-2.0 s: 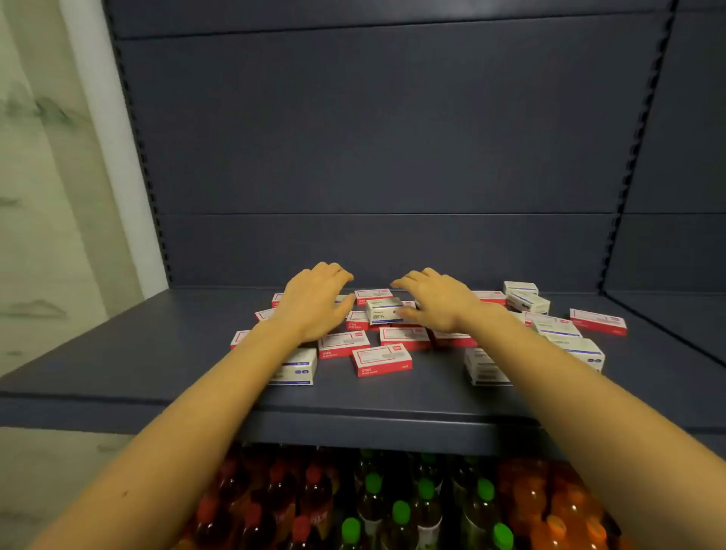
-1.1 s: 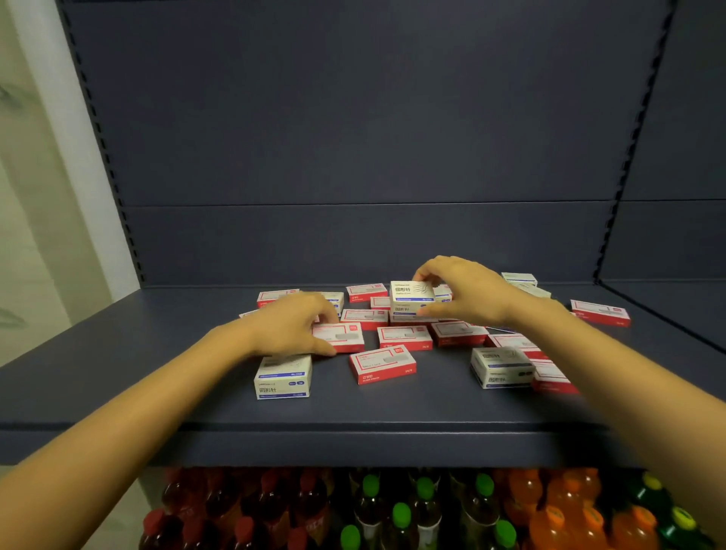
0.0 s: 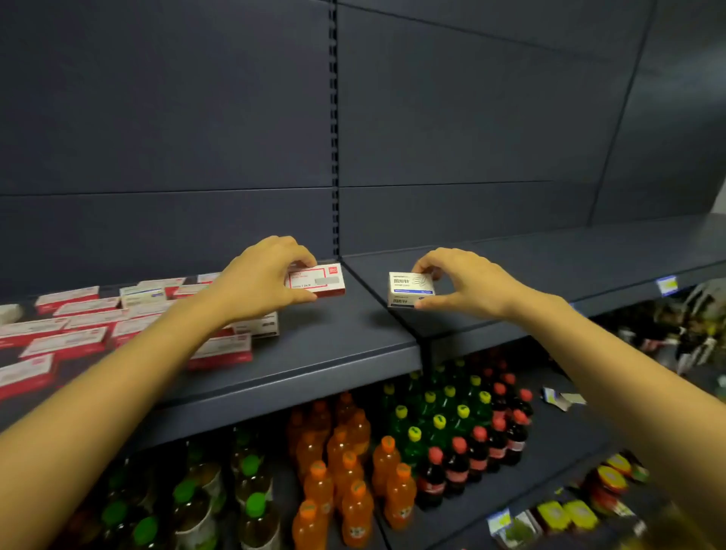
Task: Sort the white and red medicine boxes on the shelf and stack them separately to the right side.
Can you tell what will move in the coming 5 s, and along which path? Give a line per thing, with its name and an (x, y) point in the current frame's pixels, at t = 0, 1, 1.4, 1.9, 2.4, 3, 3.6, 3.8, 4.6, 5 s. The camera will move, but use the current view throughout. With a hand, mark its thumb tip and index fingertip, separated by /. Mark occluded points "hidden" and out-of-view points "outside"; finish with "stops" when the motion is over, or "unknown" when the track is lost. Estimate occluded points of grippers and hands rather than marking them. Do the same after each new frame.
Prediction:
white and blue medicine box: (410, 289) (516, 280) stops
red and white medicine box: (318, 279) (486, 245) (547, 247) (603, 261) stops
red and white medicine box: (314, 285) (314, 285) (314, 285) (314, 285) (314, 285) (314, 285) (314, 285) (314, 285) (315, 271) (323, 271)
left hand: (319, 294)/(318, 263) (496, 253)/(486, 233) (562, 253)/(547, 235) (619, 266)/(599, 253) (584, 244)/(564, 240) (462, 286)/(434, 281) (308, 323)/(276, 320) (270, 302)/(247, 297) (257, 291)/(264, 285) (259, 297)/(270, 288)
right hand: (414, 302)/(410, 275) (537, 282)/(519, 265) (610, 245)/(595, 244) (658, 244)/(644, 244) (625, 242)/(610, 241) (513, 270)/(493, 265) (364, 296)/(347, 286) (330, 291)/(328, 273) (319, 278)/(322, 264) (327, 280)/(332, 264)

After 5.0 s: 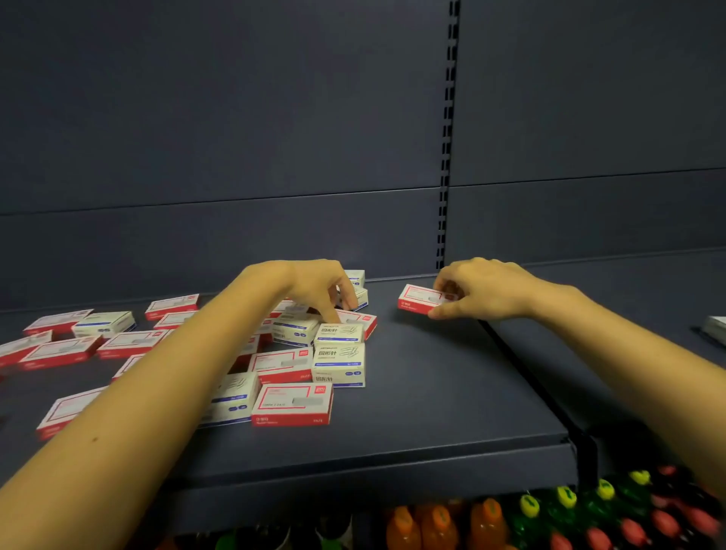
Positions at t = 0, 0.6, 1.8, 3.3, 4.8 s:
red and white medicine box: (421, 299) (486, 298) outside outside outside
red and white medicine box: (358, 323) (403, 281) outside outside outside
left hand: (342, 324)/(356, 311) (398, 295)/(406, 266) outside outside (311, 343)/(299, 336)
right hand: (424, 312)/(432, 289) (491, 312)/(493, 279) outside outside (342, 340)/(346, 335)

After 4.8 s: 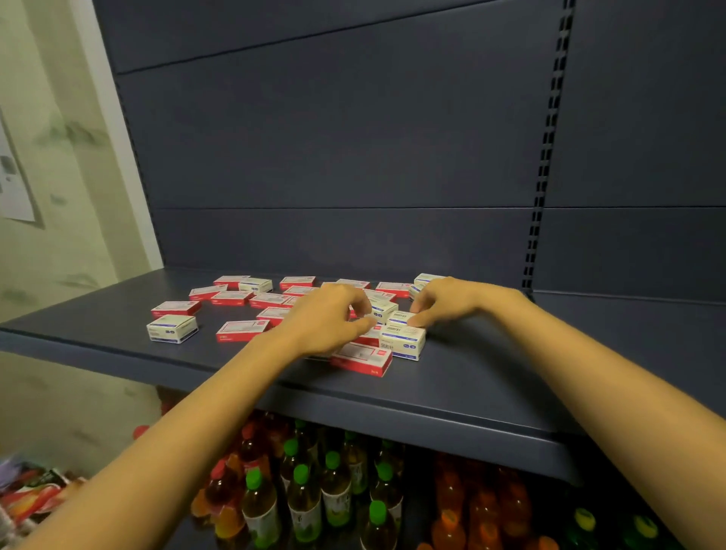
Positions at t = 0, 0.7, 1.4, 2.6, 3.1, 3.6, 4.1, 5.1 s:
white and blue medicine box: (403, 341) (401, 339) (616, 333) outside stops
white and blue medicine box: (403, 320) (443, 302) outside outside stops
white and blue medicine box: hidden (335, 290) (335, 290) (335, 290) (335, 290) (335, 290) (335, 290) (354, 274)
white and blue medicine box: (382, 310) (382, 310) (382, 310) (382, 310) (382, 310) (382, 310) (374, 308) (434, 289)
left hand: (378, 314)/(372, 309) (395, 340)/(404, 316) (625, 344)/(618, 315) outside (556, 345)/(518, 343) (345, 314)/(337, 313) (311, 283)/(310, 283) (353, 281)/(356, 258)
right hand: (407, 322)/(413, 322) (451, 308)/(457, 298) outside outside (725, 348)/(678, 325) (436, 319)/(432, 308) (363, 315)/(387, 311) (421, 298)/(432, 277)

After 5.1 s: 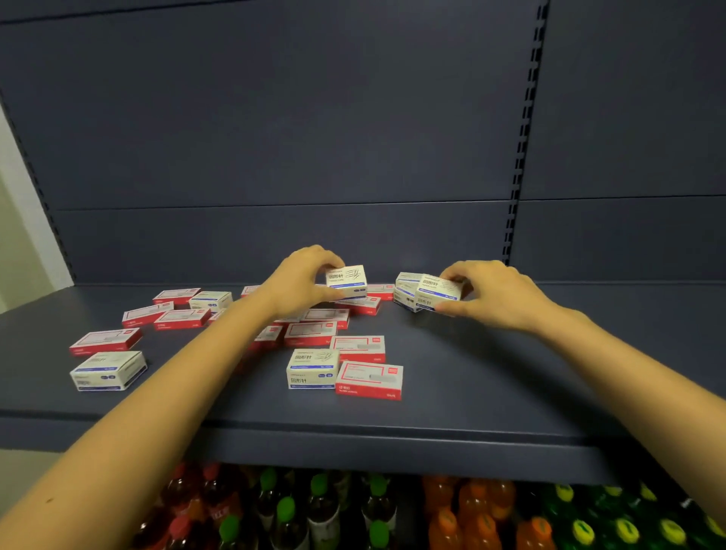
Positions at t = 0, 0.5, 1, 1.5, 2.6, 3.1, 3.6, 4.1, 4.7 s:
white and blue medicine box: (346, 281) (526, 308) outside outside stops
white and blue medicine box: (438, 293) (621, 314) outside outside hidden hidden hidden hidden hidden
white and blue medicine box: (407, 297) (407, 297) (407, 297) (407, 297) (407, 297) (414, 296) (459, 290) (493, 286) (532, 296)
white and blue medicine box: (408, 280) (408, 280) (408, 280) (408, 280) (408, 280) (408, 280) (408, 280) (418, 279) (458, 285)
left hand: (347, 290)/(346, 263) (532, 323)/(525, 286) outside outside (397, 352)/(380, 338) (363, 300)/(356, 290) (405, 276)/(404, 264) (418, 286)/(415, 269) (461, 300)/(451, 275)
right hand: (430, 305)/(435, 280) (627, 336)/(617, 300) outside outside (532, 317)/(517, 305) (410, 297)/(437, 287) (467, 292)/(478, 282) (500, 288)/(505, 275) (545, 310)/(544, 291)

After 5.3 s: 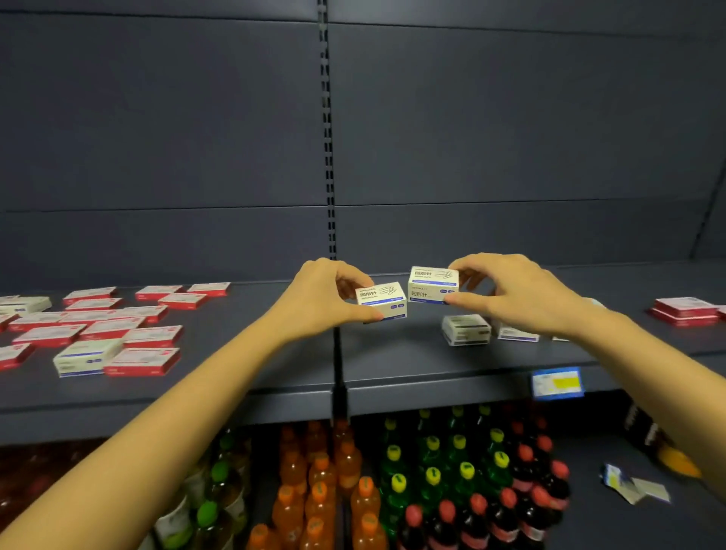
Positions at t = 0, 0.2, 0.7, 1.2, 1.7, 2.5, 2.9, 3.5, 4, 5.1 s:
white and blue medicine box: (433, 285) (505, 269) (536, 279) (524, 288) stops
white and blue medicine box: (381, 301) (448, 299) (476, 311) stops
white and blue medicine box: (87, 357) (87, 357) (87, 357) (87, 357) (87, 358) (86, 359) (123, 290) (234, 333) (377, 351) (496, 349)
red and white medicine box: (142, 361) (142, 361) (142, 361) (142, 361) (142, 361) (142, 361) (142, 361) (151, 340) (290, 319) (545, 282)
left hand: (386, 314)/(380, 291) (455, 311)/(443, 293) (481, 317)/(468, 300) (403, 293)/(395, 293) (172, 342)/(167, 342) outside (66, 345)/(80, 331) (142, 351)/(158, 329) (287, 334)/(293, 306) (553, 294)/(538, 267)
right hand: (442, 295)/(440, 274) (519, 279)/(511, 264) (551, 288)/(539, 271) (506, 283)/(491, 257) (304, 315)/(296, 301) (68, 369)/(113, 348) (101, 306)/(123, 282) (207, 345)/(231, 318) (354, 365)/(367, 333) (616, 321)/(602, 301)

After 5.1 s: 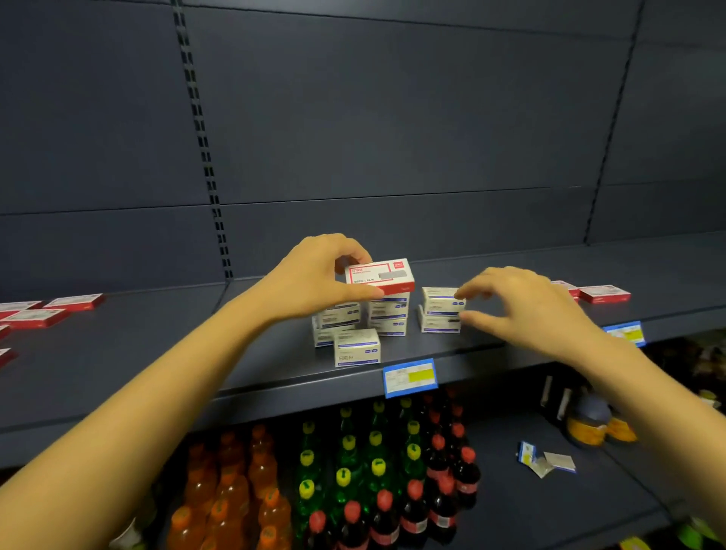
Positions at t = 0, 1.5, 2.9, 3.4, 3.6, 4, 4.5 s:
red and white medicine box: (380, 276) hidden hidden hidden hidden hidden (443, 296)
red and white medicine box: hidden hidden outside (10, 327) (19, 331) (85, 342) (306, 350)
red and white medicine box: outside outside outside outside outside outside (221, 322)
left hand: (382, 288)/(377, 260) (406, 277)/(388, 270) outside outside outside outside (205, 343)/(214, 306)
right hand: (455, 310)/(449, 291) (481, 269)/(465, 259) outside/(6, 356) outside/(25, 309) outside/(32, 314) (58, 354)/(101, 323) (295, 364)/(316, 326)

